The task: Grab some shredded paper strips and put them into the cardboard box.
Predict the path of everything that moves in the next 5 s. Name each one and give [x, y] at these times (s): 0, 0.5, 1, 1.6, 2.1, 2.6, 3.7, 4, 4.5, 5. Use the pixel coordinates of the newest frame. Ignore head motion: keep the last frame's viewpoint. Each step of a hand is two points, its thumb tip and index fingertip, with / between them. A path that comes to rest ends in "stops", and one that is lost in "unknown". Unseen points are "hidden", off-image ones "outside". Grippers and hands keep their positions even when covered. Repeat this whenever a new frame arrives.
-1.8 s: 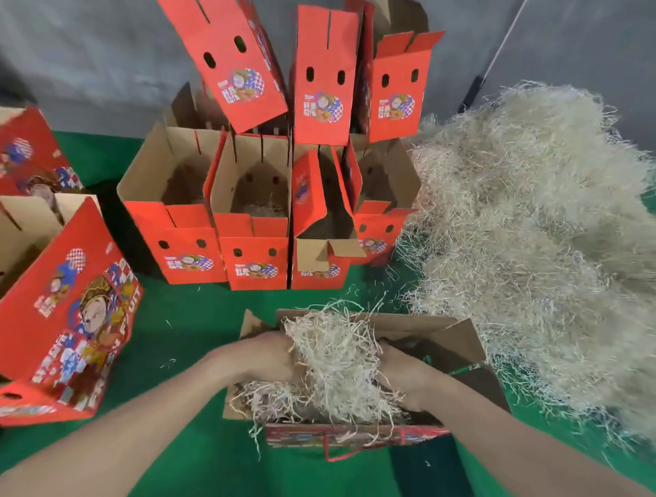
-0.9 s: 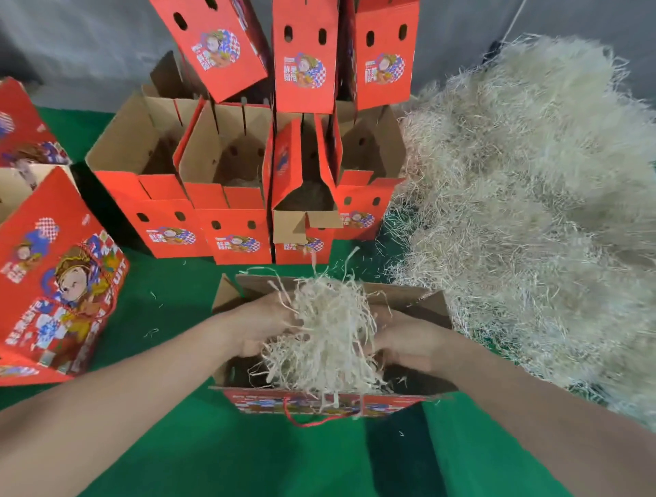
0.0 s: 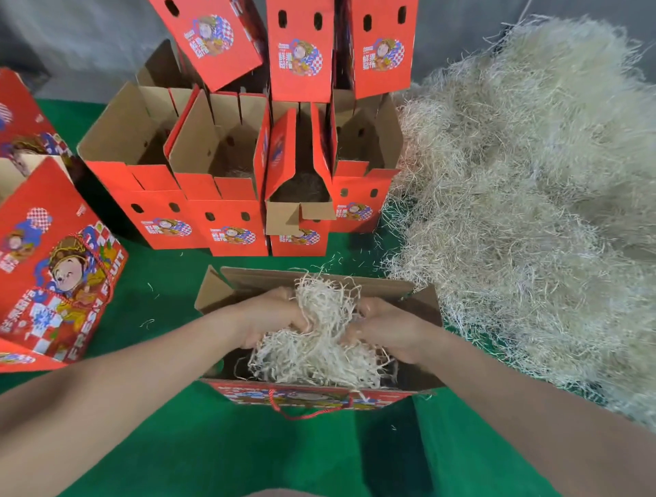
bunch of shredded paper strips: [318, 338] [314, 342] [332, 338] [323, 331] [326, 347] [322, 347] [310, 341] [314, 344] [301, 336] [302, 343]
left hand: [306, 331]/[303, 304] [291, 330]/[283, 292] [294, 313]/[297, 312] [256, 315]/[268, 292] [332, 338]/[305, 308] [325, 342]/[294, 305] [294, 340]/[278, 301] [336, 328]/[296, 304] [297, 325]/[285, 294] [289, 339]/[276, 299]
right hand: [338, 347]/[342, 309] [353, 339]/[358, 315] [367, 325]/[357, 322] [366, 328]/[368, 321] [344, 347]/[342, 322] [337, 343]/[336, 334] [375, 334]/[368, 321] [358, 339]/[351, 323] [373, 331]/[376, 324] [375, 342]/[372, 334]

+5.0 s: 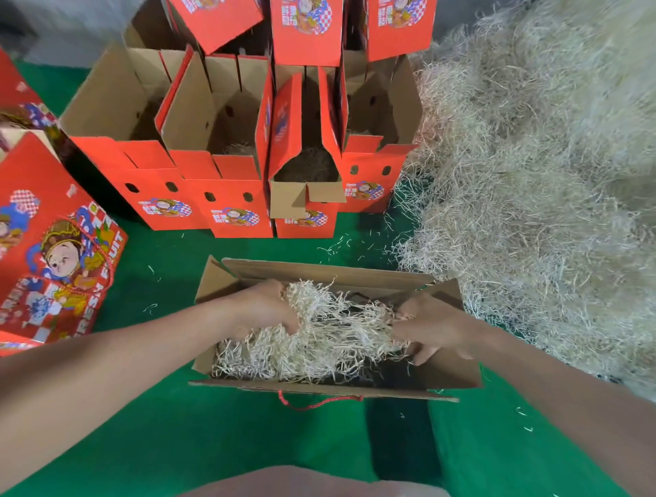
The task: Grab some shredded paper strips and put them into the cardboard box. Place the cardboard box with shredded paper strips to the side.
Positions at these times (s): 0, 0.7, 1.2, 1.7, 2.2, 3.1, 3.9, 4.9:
bunch of shredded paper strips: [310, 336] [329, 350] [316, 345] [311, 347] [315, 357] [313, 351] [283, 291] hidden
red cardboard fruit box: [332, 336] [332, 336] [332, 336] [332, 336] [332, 336] [332, 336] [268, 276] [197, 127]
left hand: [297, 333]/[281, 287] [293, 316]/[288, 322] [269, 331]/[274, 338] [255, 336]/[253, 338] [263, 360]/[257, 355] [268, 345]/[281, 339] [249, 275]/[222, 293] outside
right hand: [388, 337]/[384, 327] [366, 324]/[370, 332] [369, 338]/[368, 343] [352, 360]/[349, 361] [332, 351]/[305, 344] [360, 335]/[352, 329] [319, 221]/[314, 211] [329, 87]/[325, 94]

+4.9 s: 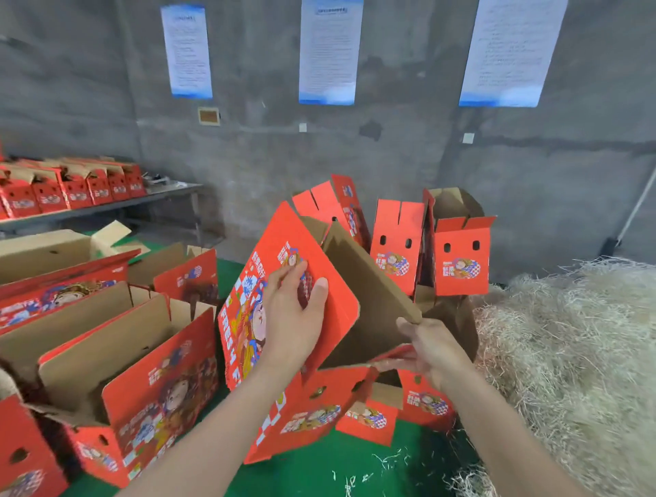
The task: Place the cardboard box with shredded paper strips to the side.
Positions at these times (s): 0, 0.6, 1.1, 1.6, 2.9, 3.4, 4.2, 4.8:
red cardboard fruit box: [313, 333] [440, 238] [441, 282] [450, 277] stops
red cardboard fruit box: [62, 275] [62, 275] [62, 275] [62, 275] outside outside [204, 394] [188, 407]
red cardboard fruit box: [133, 387] [133, 387] [133, 387] [133, 387] [133, 387] [133, 387] [133, 387] [174, 386]
left hand: [319, 278]/[306, 261] [436, 204]/[420, 190] [434, 245]/[429, 249] [414, 253]/[417, 246] [21, 305]/[37, 279] outside [158, 308]/[183, 357] [94, 350]/[92, 354]
right hand: [394, 322]/[392, 323] [508, 234]/[493, 239] [496, 248]/[499, 225] [467, 254]/[480, 234] [66, 266]/[103, 287] [54, 203]/[66, 195] [283, 398]/[284, 396] [138, 360]/[140, 332]

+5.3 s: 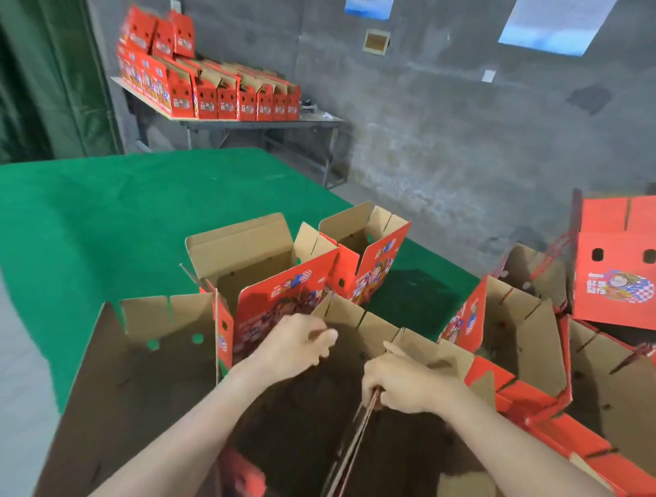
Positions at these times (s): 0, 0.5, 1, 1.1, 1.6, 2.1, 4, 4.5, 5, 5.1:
red cardboard fruit box: [420, 441] [426, 396] [426, 396] [426, 396] [426, 396] [426, 396] outside outside stops
red cardboard fruit box: [297, 415] [334, 373] stops
red cardboard fruit box: [261, 285] [274, 276] [287, 288] [289, 295] [262, 276] [259, 271] [561, 459] stops
red cardboard fruit box: [364, 248] [364, 248] [366, 235] [376, 242] [390, 298] [380, 293] outside outside outside outside
left hand: [335, 333]/[334, 349] [281, 309]/[288, 308] [280, 323]/[296, 332] [277, 324]/[285, 335] [311, 297]/[309, 297] [320, 300]/[315, 281] outside unknown
right hand: [380, 382]/[362, 398] [346, 263]/[343, 265] [352, 251]/[350, 256] [382, 252]/[375, 256] [411, 315]/[420, 322] [422, 304]/[418, 274] unknown

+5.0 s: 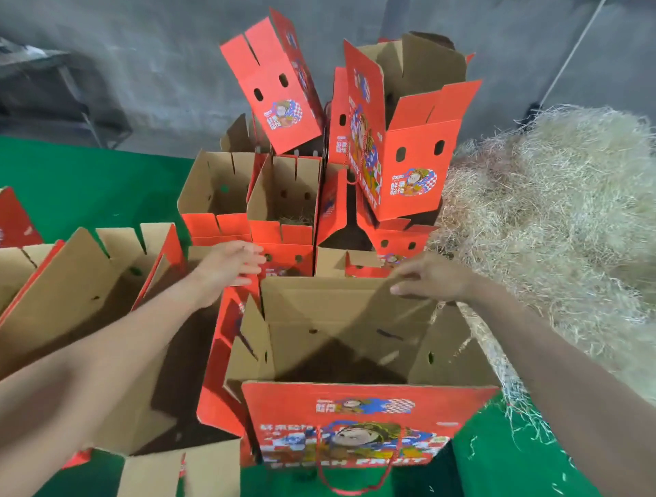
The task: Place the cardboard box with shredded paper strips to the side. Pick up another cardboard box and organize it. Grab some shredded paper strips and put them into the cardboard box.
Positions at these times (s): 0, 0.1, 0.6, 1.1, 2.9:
bunch of shredded paper strips: hidden hidden hidden [559, 312] [515, 219]
left hand: [258, 249]/[267, 253] [267, 236]/[275, 246] [427, 343]/[435, 324] [558, 324]/[540, 267] [512, 209]/[495, 206]
right hand: [391, 291]/[386, 288] [387, 308]/[384, 298] [427, 304]/[425, 294] [595, 327]/[611, 292] [599, 285]/[602, 224]

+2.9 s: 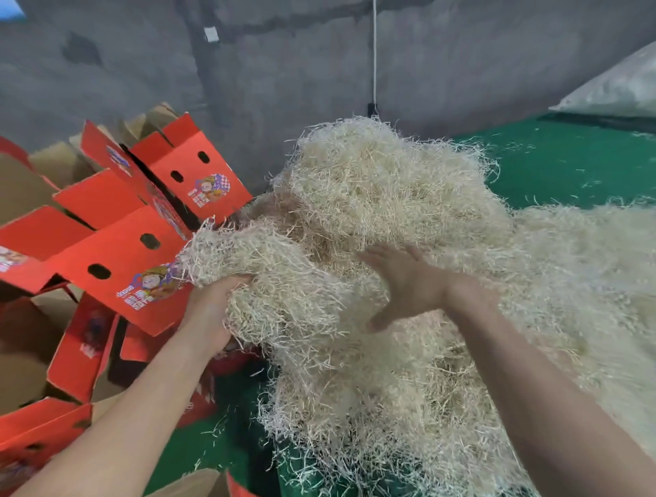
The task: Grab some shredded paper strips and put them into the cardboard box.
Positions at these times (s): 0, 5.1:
bunch of shredded paper strips: [269, 282] outside
left hand: [250, 278]/[248, 274] outside
right hand: [364, 326]/[352, 249] outside/[85, 473]

